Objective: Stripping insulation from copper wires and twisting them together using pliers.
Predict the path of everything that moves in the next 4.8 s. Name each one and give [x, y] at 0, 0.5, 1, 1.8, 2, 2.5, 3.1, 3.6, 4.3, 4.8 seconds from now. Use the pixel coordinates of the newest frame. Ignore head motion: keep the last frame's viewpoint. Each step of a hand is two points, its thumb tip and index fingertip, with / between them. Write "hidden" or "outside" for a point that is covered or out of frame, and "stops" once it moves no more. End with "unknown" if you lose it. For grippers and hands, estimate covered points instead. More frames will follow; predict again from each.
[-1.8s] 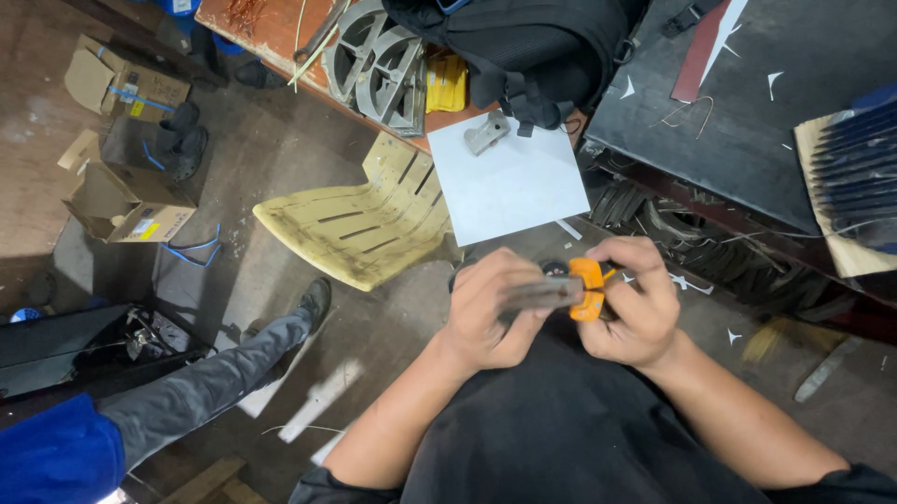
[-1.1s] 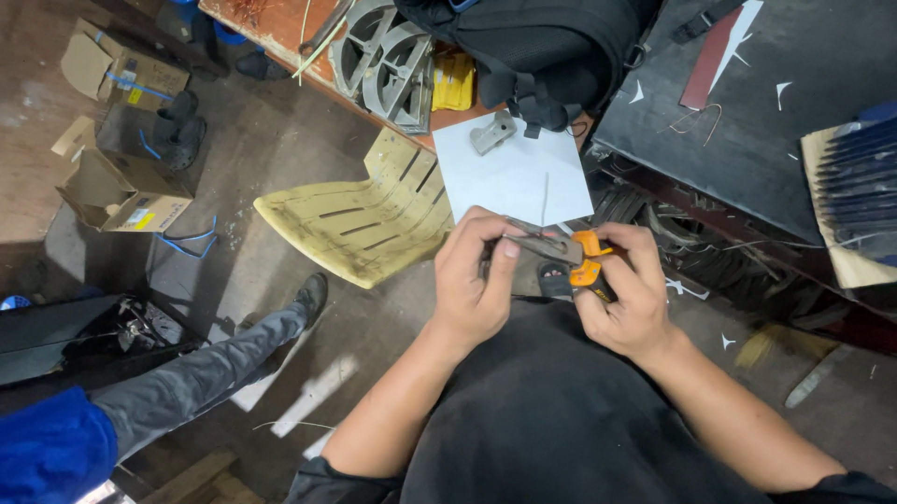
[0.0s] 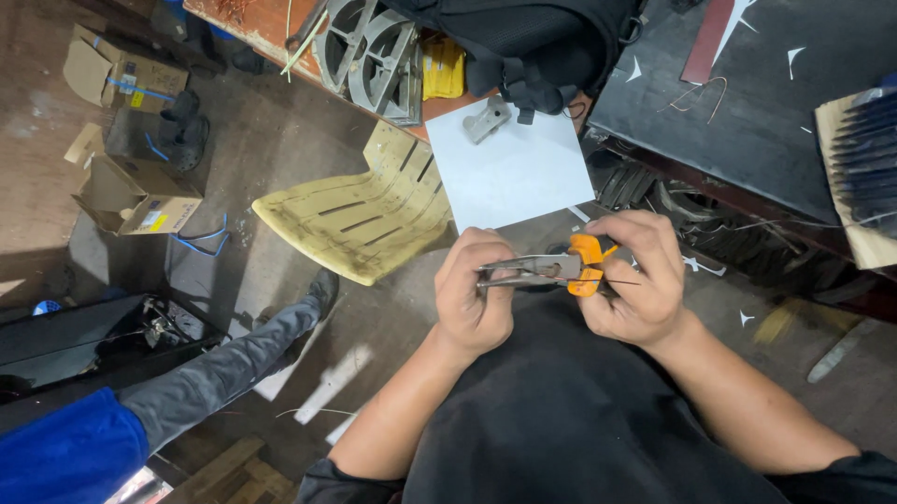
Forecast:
orange-handled long-nose pliers: [575, 266] [575, 275] [567, 242] [542, 173] [561, 149] [587, 148] [586, 156] [599, 171] [607, 188] [597, 199]
thin copper wire strands: [589, 280] [581, 269] [541, 209] [491, 174] [498, 165] [519, 132] [533, 140] [545, 160] [564, 169] [547, 170]
left hand: [507, 267]/[520, 263] [502, 277]/[514, 270] [499, 232]/[508, 239] [521, 182]/[558, 174] [538, 159]/[591, 176] [578, 158]/[585, 199] [577, 164]/[577, 202] [589, 181]/[582, 215] [596, 196]/[595, 241] [587, 208]/[585, 250]
right hand: [583, 258]/[595, 273] [584, 269]/[605, 281] [573, 263]/[574, 245] [540, 215]/[555, 202] [554, 218]/[586, 191] [627, 171]/[633, 167] [614, 145]/[620, 149] [631, 160]/[629, 173] [627, 183]/[626, 193] [631, 198]/[635, 191]

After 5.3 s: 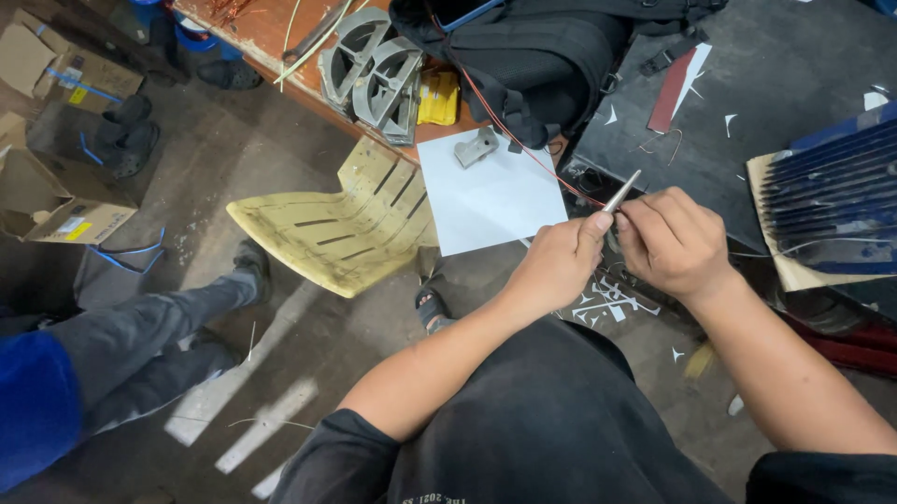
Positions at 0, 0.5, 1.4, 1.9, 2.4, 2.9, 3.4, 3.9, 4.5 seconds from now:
orange-handled long-nose pliers: [610, 207] [604, 209] [605, 202] [604, 200] [598, 202] [589, 194] [595, 198] [598, 196] [588, 197]
thin copper wire strands: [530, 154] [552, 174] [531, 147] [534, 152] [538, 146] [523, 133] [531, 137] [538, 137] [524, 139]
left hand: [602, 211]/[597, 265] [597, 210]/[587, 249] [602, 207]/[587, 251] [597, 207]/[582, 253] [589, 204]/[584, 251] [585, 202]/[574, 243] [590, 206]/[577, 248] [595, 199]/[588, 242] [582, 201]/[579, 245]
right hand: [622, 211]/[623, 209] [620, 207]/[614, 221] [621, 198]/[623, 214] [624, 214]/[637, 197] [608, 205]/[610, 216] [620, 200]/[626, 190] [610, 204]/[621, 204] [617, 199]/[612, 214] [610, 205]/[614, 200]

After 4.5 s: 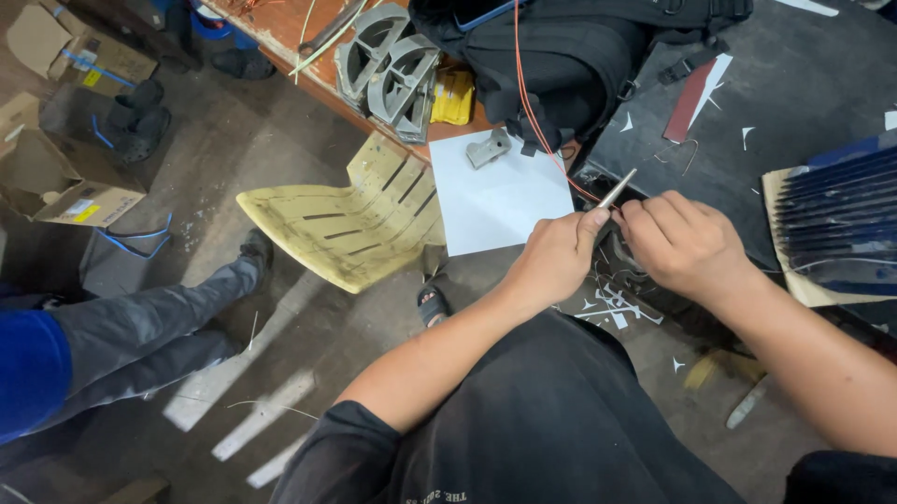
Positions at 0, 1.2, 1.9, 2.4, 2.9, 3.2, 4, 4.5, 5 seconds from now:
orange-handled long-nose pliers: [604, 204] [607, 188] [639, 192] [667, 190] [684, 201] [693, 166] [706, 156] stops
thin copper wire strands: [542, 143] [531, 126] [579, 128] [616, 154] [616, 144] [742, 90] [528, 187] [401, 220] [349, 219]
left hand: [598, 208]/[592, 252] [602, 195]/[595, 238] [638, 197]/[621, 238] [667, 195]/[654, 249] [699, 216]/[670, 229] [682, 198]/[682, 163] [661, 210]/[675, 198] [541, 262]/[544, 251] [460, 275]/[461, 267]
right hand: [627, 213]/[630, 209] [625, 192]/[629, 212] [670, 208]/[674, 198] [690, 199]/[692, 201] [712, 187]/[705, 195] [808, 162]/[795, 167] [678, 202]/[683, 220] [564, 253]/[568, 261] [483, 290]/[482, 251]

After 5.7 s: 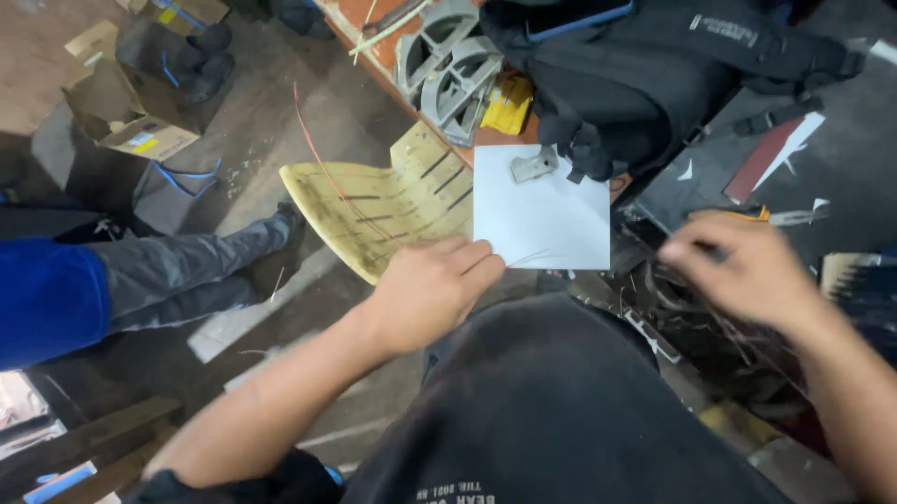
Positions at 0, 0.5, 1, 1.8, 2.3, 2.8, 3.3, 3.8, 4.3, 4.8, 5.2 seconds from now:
orange-handled long-nose pliers: [765, 218] [775, 230] [689, 302] [619, 288] [616, 286] [629, 303] [630, 316] [644, 348] [648, 340] [639, 280] [675, 292]
thin copper wire strands: [373, 225] [552, 237] [606, 222] [613, 238] [615, 280] [662, 316] [660, 338] [678, 378] [656, 346] [585, 268] [592, 312]
left hand: [497, 277]/[488, 283] [532, 246]/[540, 254] [578, 233]/[583, 242] [593, 246]/[601, 255] [592, 272]/[603, 277] [624, 289]/[626, 300] [611, 305]/[613, 318] [626, 332]/[634, 352] [628, 324]/[635, 339] [574, 257]/[582, 269] [578, 301]/[584, 311]
right hand: [670, 253]/[673, 254] [709, 241]/[733, 231] [661, 362]/[664, 362] [613, 339]/[602, 301] [638, 311]/[632, 290] [644, 302]/[643, 297] [643, 308]/[639, 296] [646, 331]/[675, 336] [638, 301]/[643, 317] [628, 315]/[639, 297] [683, 288]/[717, 297]

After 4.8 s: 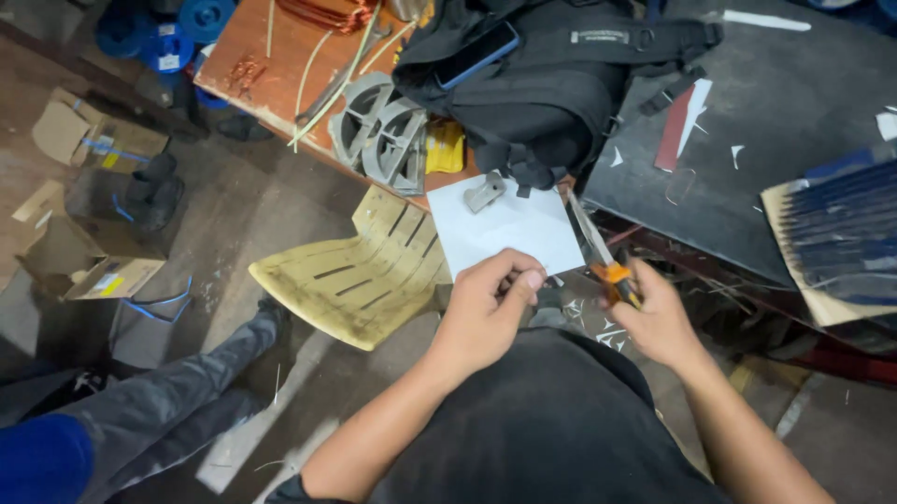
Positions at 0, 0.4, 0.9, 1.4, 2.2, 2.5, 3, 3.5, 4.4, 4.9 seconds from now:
orange-handled long-nose pliers: [608, 269] [636, 272] [631, 265] [587, 311] [657, 219] [669, 207] [690, 199] [612, 233] [510, 230] [478, 221]
thin copper wire strands: [547, 274] [561, 312] [563, 318] [540, 281] [582, 319] [585, 331] [567, 311] [536, 198] [329, 225] [367, 351]
left hand: [533, 268]/[544, 276] [545, 306]/[555, 313] [551, 316]/[558, 323] [520, 292]/[526, 295] [567, 319]/[572, 325] [584, 327]/[576, 335] [574, 303]/[580, 309] [534, 203]/[540, 206] [362, 241]/[373, 242] [299, 293]/[310, 289]
right hand: [609, 305]/[613, 284] [640, 265]/[672, 264] [627, 275]/[665, 238] [572, 320]/[585, 316] [664, 205]/[652, 155] [655, 170]/[666, 125] [682, 140]/[709, 123] [612, 248]/[627, 243] [528, 256]/[531, 227] [490, 236]/[489, 208]

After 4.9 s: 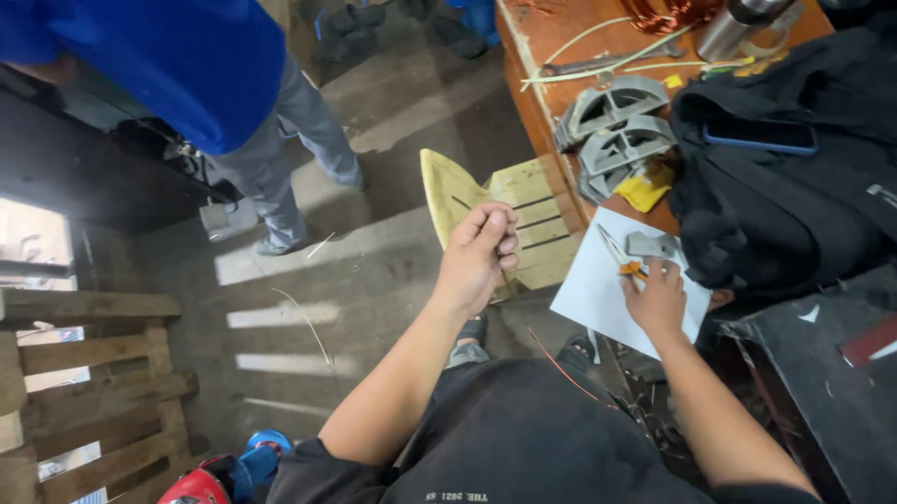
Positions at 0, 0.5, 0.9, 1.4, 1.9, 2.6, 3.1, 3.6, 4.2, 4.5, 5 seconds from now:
orange-handled long-nose pliers: [628, 266] [629, 276] [629, 276] [629, 276] [629, 276] [629, 276] [629, 276] [629, 276] [629, 276] [629, 276] [642, 280]
thin copper wire strands: [513, 297] [501, 255] [453, 266] [406, 340] [442, 426] outside outside outside outside hidden hidden
left hand: [502, 211]/[512, 216] [497, 227]/[499, 209] [422, 217]/[426, 209] [362, 328]/[359, 314] [407, 445]/[403, 430] outside outside outside outside [133, 484]/[147, 471] [294, 362]/[297, 351]
right hand: [622, 285]/[642, 263] [512, 262]/[500, 259] [479, 284]/[469, 280] [436, 337]/[426, 339] [467, 399]/[453, 395] [314, 493]/[319, 491] outside outside [300, 405]/[288, 398] [514, 269]/[515, 258] [634, 306]/[640, 280]

